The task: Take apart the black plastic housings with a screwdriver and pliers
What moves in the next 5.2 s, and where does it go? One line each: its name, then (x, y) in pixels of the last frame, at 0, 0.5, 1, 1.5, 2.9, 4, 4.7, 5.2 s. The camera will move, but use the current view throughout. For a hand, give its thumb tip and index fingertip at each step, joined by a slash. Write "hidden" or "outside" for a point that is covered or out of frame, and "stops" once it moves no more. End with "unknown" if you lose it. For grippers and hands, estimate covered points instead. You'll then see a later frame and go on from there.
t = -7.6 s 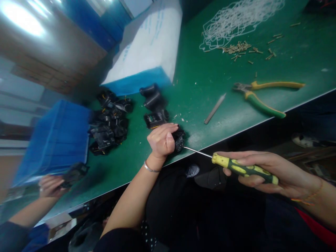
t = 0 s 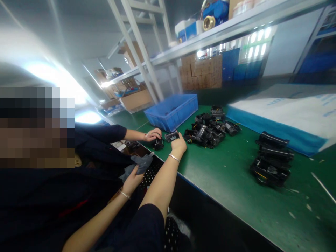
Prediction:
black plastic housing: (191, 136) (198, 137) (200, 150) (296, 217) (295, 216) stops
left hand: (189, 144)/(185, 139) (192, 144)/(193, 130) (202, 160)/(202, 144) (284, 231)/(325, 218) (310, 201)/(301, 215) (314, 202)/(297, 212) stops

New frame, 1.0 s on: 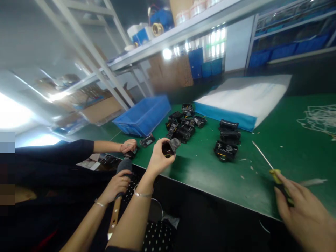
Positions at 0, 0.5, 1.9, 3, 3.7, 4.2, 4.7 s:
yellow and green screwdriver: hidden (326, 231) (295, 249) (291, 240) (289, 231) (314, 248) (294, 246)
black plastic housing: (171, 147) (241, 178) stops
left hand: (174, 156)/(172, 142) (236, 191)/(256, 173) (249, 164)/(248, 176) (251, 164)/(245, 175) stops

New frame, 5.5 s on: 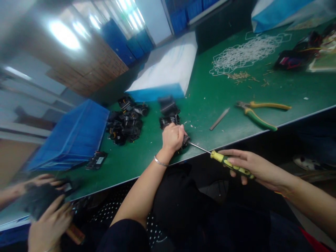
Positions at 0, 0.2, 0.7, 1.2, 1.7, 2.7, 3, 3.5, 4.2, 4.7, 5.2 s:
yellow and green screwdriver: (221, 159) (220, 150) (221, 152) (191, 132) (192, 128) (191, 124) (190, 126) (189, 126) (213, 120) (239, 150) (230, 173)
black plastic housing: (182, 143) (182, 142) (182, 142) (180, 143) (174, 142) (174, 137) (175, 137) (174, 136) (171, 148) (176, 147) (181, 145)
round black cap with red rim: hidden hidden hidden (184, 140) (180, 138) (180, 134) (180, 134) (184, 135) (203, 123) stops
left hand: (183, 126)/(185, 137) (182, 126)/(185, 137) (182, 126)/(185, 137) (176, 130)/(182, 136) (167, 129)/(176, 135) (171, 125)/(175, 132) (171, 124)/(175, 131) (172, 123)/(174, 130) (169, 139)/(163, 130) (177, 141)/(183, 138) (181, 138)/(188, 135)
right hand: (229, 159)/(220, 153) (233, 161)/(221, 154) (229, 158)/(222, 150) (187, 136)/(190, 144) (182, 141)/(189, 132) (189, 139)/(185, 127) (188, 142)/(183, 130) (187, 141)/(185, 132) (205, 131)/(208, 124) (240, 161)/(230, 149) (239, 177)/(224, 167)

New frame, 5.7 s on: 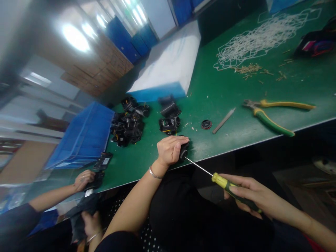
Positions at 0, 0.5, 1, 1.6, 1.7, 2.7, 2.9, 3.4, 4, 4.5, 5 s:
yellow and green screwdriver: (223, 183) (221, 178) (222, 177) (224, 178) (223, 178) (219, 172) (219, 172) (221, 175) (221, 173) (221, 174) (223, 176)
right hand: (229, 186)/(217, 175) (228, 181)/(216, 172) (228, 179)/(215, 174) (227, 179)/(218, 175) (225, 177)/(215, 175) (227, 179)/(213, 161) (226, 180)/(214, 162) (229, 183)/(217, 163) (228, 181)/(216, 163) (227, 182)/(216, 163) (232, 186)/(216, 169)

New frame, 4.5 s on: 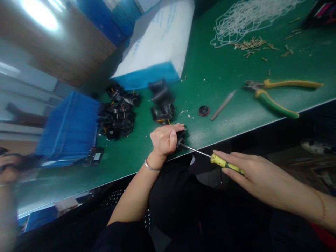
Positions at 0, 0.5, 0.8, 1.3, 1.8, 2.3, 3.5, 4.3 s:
yellow and green screwdriver: (220, 162) (223, 164) (220, 161) (217, 156) (214, 156) (212, 153) (213, 150) (220, 136)
black plastic housing: (178, 139) (178, 139) (176, 137) (176, 136) (174, 134) (172, 138) stops
left hand: (175, 131)/(184, 129) (174, 131)/(185, 130) (169, 129)/(179, 129) (170, 129)/(178, 130) (168, 126)/(176, 127) (165, 127)/(173, 129) stops
right hand: (227, 169)/(215, 151) (234, 174)/(215, 157) (232, 167)/(216, 156) (222, 161)/(212, 154) (219, 165)/(207, 147) (229, 164)/(207, 154) (230, 158)/(208, 153) (239, 139)/(228, 130)

